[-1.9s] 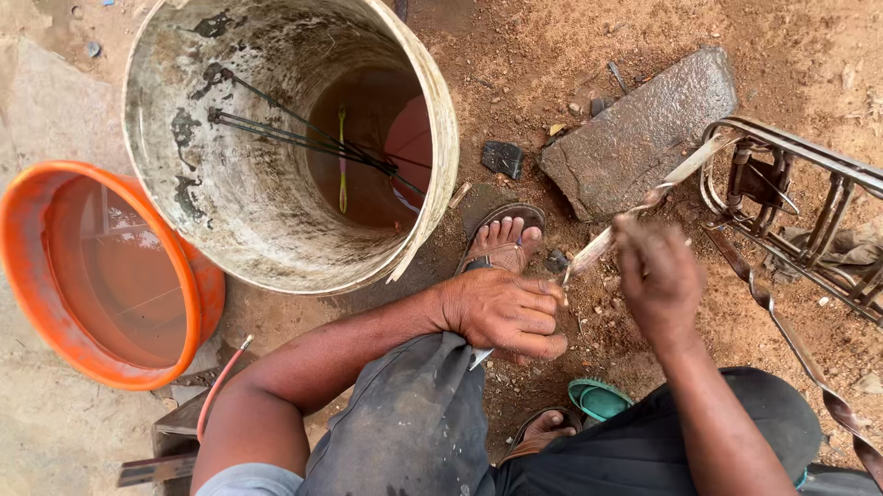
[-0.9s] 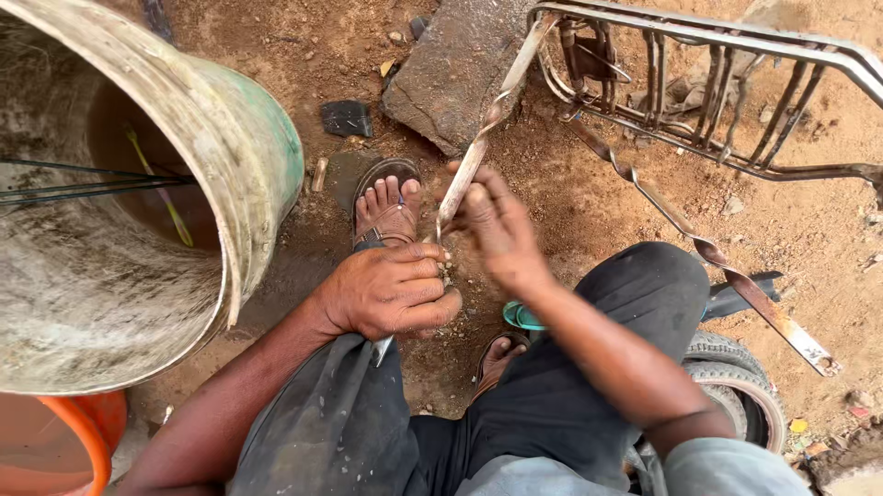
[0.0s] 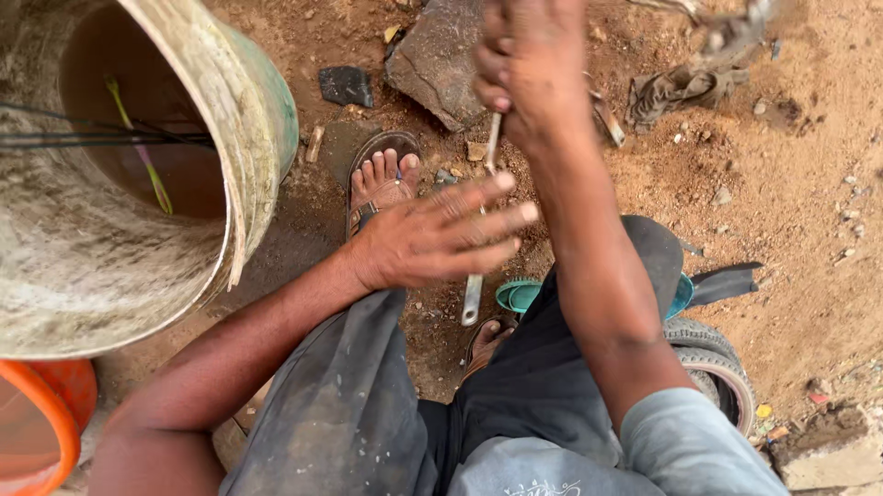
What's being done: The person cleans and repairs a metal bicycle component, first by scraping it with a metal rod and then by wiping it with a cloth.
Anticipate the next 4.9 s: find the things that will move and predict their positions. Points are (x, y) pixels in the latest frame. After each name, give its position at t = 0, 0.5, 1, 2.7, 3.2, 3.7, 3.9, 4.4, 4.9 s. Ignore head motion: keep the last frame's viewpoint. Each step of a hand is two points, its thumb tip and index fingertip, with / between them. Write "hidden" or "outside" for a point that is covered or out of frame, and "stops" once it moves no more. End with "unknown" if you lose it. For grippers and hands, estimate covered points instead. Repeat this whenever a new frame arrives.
metal bicycle carrier rack with twisted stays: (593, 55) (585, 190) (642, 212) (535, 74) (511, 65) (499, 38) (495, 59) (485, 52) (469, 51)
small brown abrasive scrap: (476, 150) (476, 150) (476, 150) hidden hidden (483, 143) (549, 76) hidden hidden
left hand: (464, 239)/(496, 232) (448, 20)/outside (528, 31)/outside (542, 77)/(527, 32) (518, 81)/(514, 82) (485, 67)/(481, 93) (467, 101)/(460, 110) (460, 117)/(449, 117) (453, 116)/(444, 114)
right hand: outside/(504, 25) outside/(583, 66) (774, 77)/(671, 82) (527, 96)/(495, 134) (505, 117)/(493, 118) (491, 142)/(495, 132) (552, 75)/(555, 81) (555, 43)/(556, 47) (569, 17)/(551, 14)

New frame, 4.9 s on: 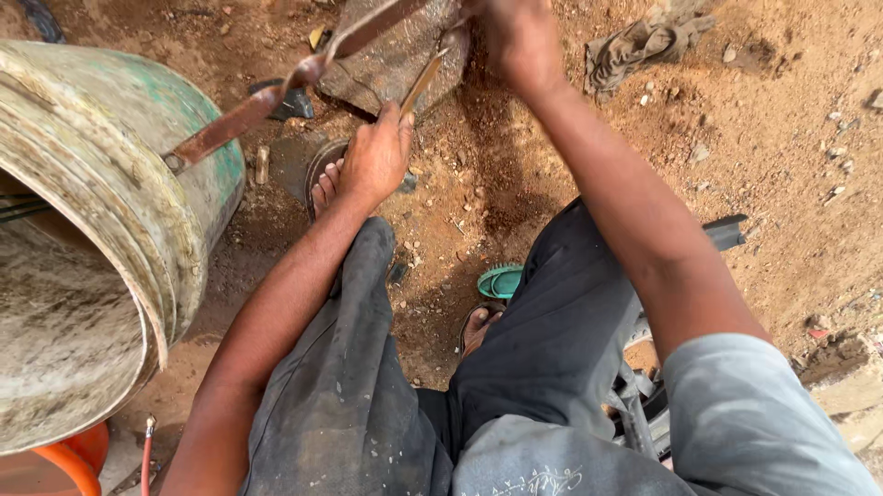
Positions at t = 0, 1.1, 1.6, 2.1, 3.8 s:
metal bicycle carrier rack with twisted stays: (407, 48) (404, 56) (409, 52) (397, 63) (431, 9)
left hand: (406, 118)/(398, 116) (405, 122)/(396, 127) (387, 146)/(363, 148) (369, 152)/(343, 153) outside/(6, 92)
right hand: outside outside outside/(494, 7) (499, 8)/(487, 4) (427, 124)/(431, 97)

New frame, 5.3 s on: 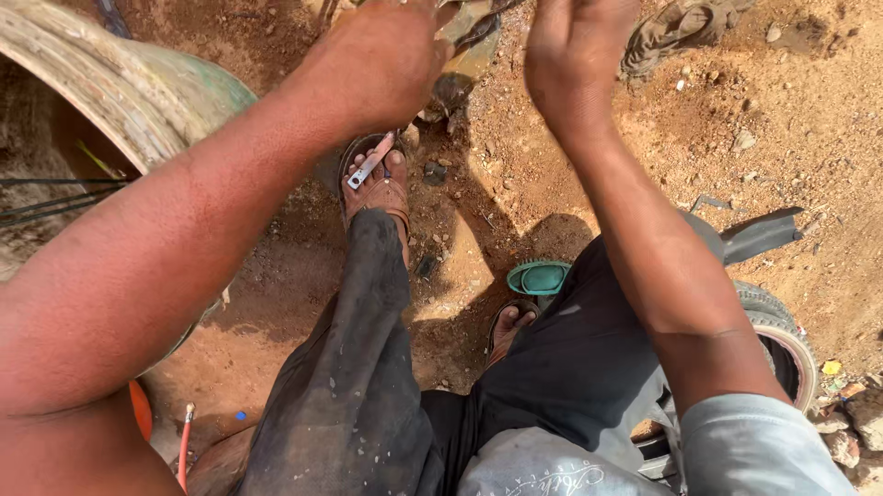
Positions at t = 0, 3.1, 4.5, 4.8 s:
left hand: (429, 51)/(417, 27) (393, 86)/(393, 29) (398, 90)/(396, 35) (395, 90)/(400, 47)
right hand: outside/(545, 9) outside/(563, 14) unknown

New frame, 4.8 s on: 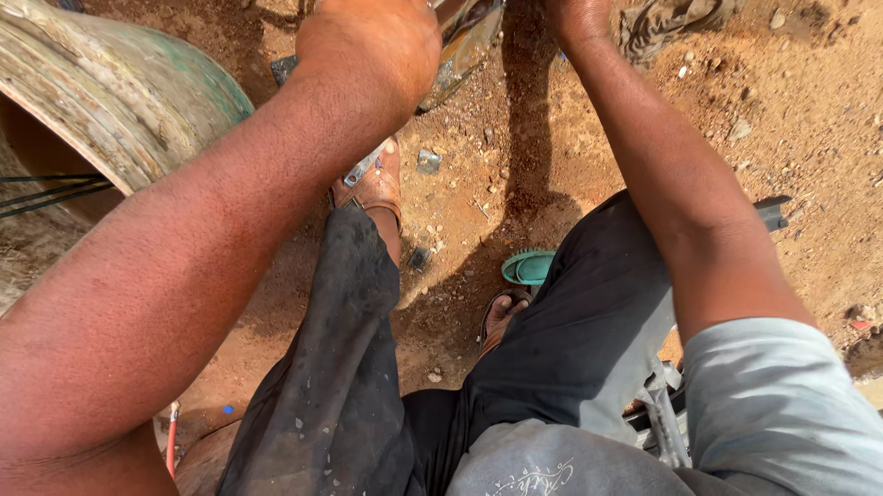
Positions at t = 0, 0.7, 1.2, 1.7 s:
right hand: outside/(533, 3) outside/(539, 12) outside/(548, 15) (543, 4)/(546, 21)

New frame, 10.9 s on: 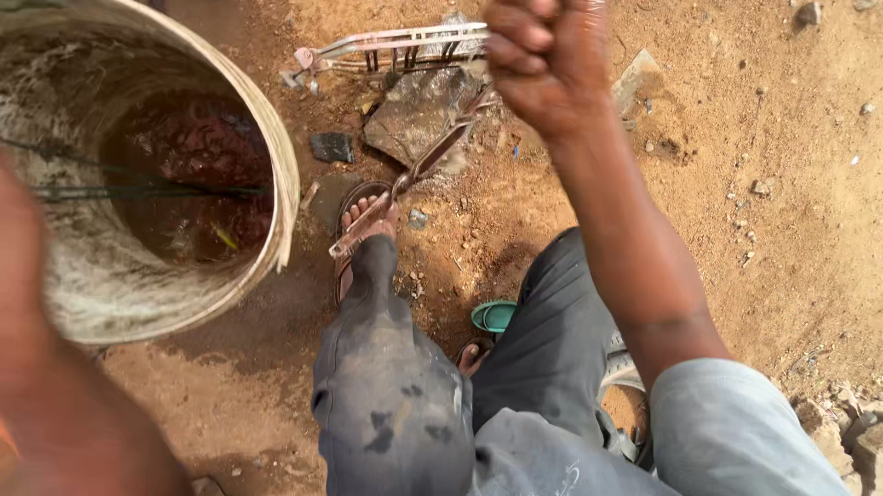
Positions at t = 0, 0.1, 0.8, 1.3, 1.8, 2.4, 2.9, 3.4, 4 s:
metal bicycle carrier rack with twisted stays: (435, 62) (435, 62) (454, 59) (440, 45) (459, 43) (453, 55) (432, 61) (417, 67) (431, 64)
right hand: outside/(560, 6) outside/(607, 16) (547, 59)/(539, 70) (566, 148)/(584, 129) (498, 133)/(501, 128) (529, 107)/(537, 100) unknown

